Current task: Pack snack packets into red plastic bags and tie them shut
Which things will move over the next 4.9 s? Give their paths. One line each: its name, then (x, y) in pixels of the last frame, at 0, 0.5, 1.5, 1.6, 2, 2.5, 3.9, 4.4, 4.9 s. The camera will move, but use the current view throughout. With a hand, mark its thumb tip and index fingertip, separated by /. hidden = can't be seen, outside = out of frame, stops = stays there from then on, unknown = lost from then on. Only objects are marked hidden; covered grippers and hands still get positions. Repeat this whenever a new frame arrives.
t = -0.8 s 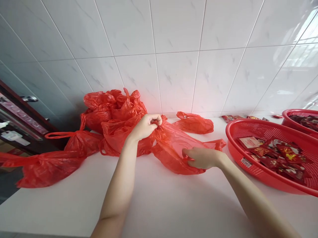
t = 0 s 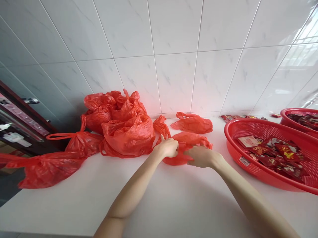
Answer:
red plastic bag: (185, 147) (185, 146) (191, 149) stops
handful of red snack packets: hidden hidden hidden hidden hidden (262, 153) (262, 135) (268, 125) (191, 143)
left hand: (172, 151)/(173, 158) (171, 141)/(172, 145) (175, 160)/(170, 158) (178, 160)/(174, 158) (185, 161)/(185, 154) (185, 158)/(186, 152) (181, 155)/(181, 146) (181, 153)/(181, 146) (172, 147)/(174, 136)
right hand: (190, 163)/(189, 162) (197, 155)/(197, 159) (222, 135)/(216, 123) (241, 142)/(237, 132) (263, 169)/(251, 153) (249, 155)/(244, 153) (251, 141)/(253, 139) (246, 124)/(249, 128) (184, 145)/(190, 145)

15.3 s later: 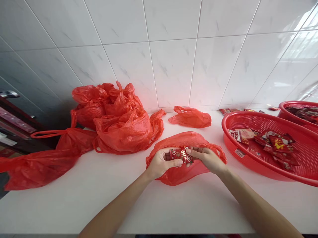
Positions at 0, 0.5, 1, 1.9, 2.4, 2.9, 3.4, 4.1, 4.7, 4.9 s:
red plastic bag: (183, 161) (184, 160) (184, 160) (184, 160) (184, 160) (184, 153) (183, 152) (178, 148) (179, 151) (177, 152)
handful of red snack packets: (180, 155) (181, 156) (181, 156) (183, 157) (181, 155) (174, 153) (174, 148) hidden hidden hidden
left hand: (184, 162)/(184, 154) (182, 153)/(179, 161) (181, 154)/(181, 158) (180, 152)/(180, 162) (182, 161)/(183, 158) (171, 161)/(175, 155) (171, 167)/(170, 166) (132, 128)/(141, 133) (154, 108)/(155, 108) (190, 123)/(180, 103)
right hand: (185, 150)/(186, 160) (185, 151)/(185, 158) (186, 151)/(186, 158) (184, 153)/(185, 156) (184, 149)/(189, 160) (191, 152)/(195, 155) (205, 156)/(197, 135) (216, 124)/(213, 118) (210, 114)/(207, 100) (196, 125)/(190, 105)

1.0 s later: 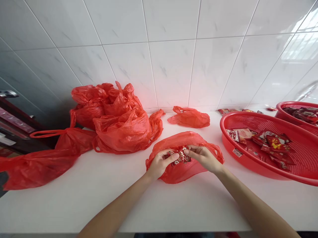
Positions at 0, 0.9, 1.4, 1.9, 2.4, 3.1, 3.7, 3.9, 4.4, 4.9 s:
red plastic bag: (183, 159) (183, 160) (183, 160) (182, 153) (182, 152) (177, 148) (178, 150) (176, 152) (175, 148) (172, 142)
handful of red snack packets: (180, 155) (182, 157) (180, 155) (173, 153) (173, 148) hidden hidden hidden hidden hidden
left hand: (180, 154)/(180, 158) (179, 152)/(179, 162) (181, 161)/(182, 158) (170, 161)/(174, 154) (170, 167)/(169, 166) (132, 129)/(140, 133) (153, 109)/(154, 109) (188, 124)/(178, 104) (182, 116)/(175, 128) (169, 110)/(164, 108)
right hand: (184, 151)/(184, 158) (182, 153)/(184, 156) (183, 149)/(187, 160) (190, 152)/(194, 155) (203, 156)/(195, 135) (214, 124)/(211, 118) (207, 115)/(205, 101) (193, 125)/(188, 106) (187, 129)/(186, 104) (176, 123)/(173, 130)

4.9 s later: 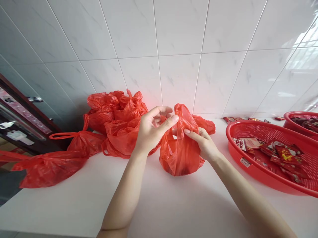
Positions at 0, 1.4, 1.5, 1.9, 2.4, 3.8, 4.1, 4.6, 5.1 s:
red plastic bag: (181, 147) (189, 161) (189, 163) (191, 164) (189, 157) (182, 154) (182, 150) (185, 156) (184, 154)
left hand: (179, 117)/(174, 114) (189, 126)/(188, 123) (189, 126)/(187, 125) (191, 142)/(190, 140) (186, 139)/(185, 146) (167, 134)/(172, 136) (172, 127)/(175, 127) (191, 136)/(193, 132) (189, 125)/(187, 127)
right hand: (185, 129)/(182, 136) (180, 144)/(189, 151) (178, 144)/(188, 152) (185, 132)/(193, 143) (194, 137)/(188, 134) (205, 157)/(207, 161) (199, 126)/(202, 130) (189, 129)/(189, 131) (182, 151)/(179, 139)

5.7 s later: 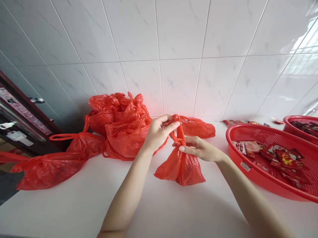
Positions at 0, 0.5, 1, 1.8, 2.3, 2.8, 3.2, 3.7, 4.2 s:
red plastic bag: (181, 163) (188, 160) (191, 149) (187, 147) (193, 162) (182, 158) (185, 168) (90, 163) (65, 172)
left hand: (181, 121)/(178, 126) (185, 128)/(187, 121) (185, 123)/(185, 129) (177, 118)/(178, 127) (194, 136)/(187, 132) (188, 122)/(183, 134) (175, 113)/(173, 125) (73, 116)/(55, 128) (68, 140)/(44, 136)
right hand: (179, 152)/(182, 155) (186, 139)/(181, 150) (193, 128)/(185, 134) (199, 125)/(197, 136) (185, 132)/(185, 143) (183, 141)/(184, 148) (177, 145)/(181, 151) (205, 137)/(197, 134) (233, 126)/(224, 127)

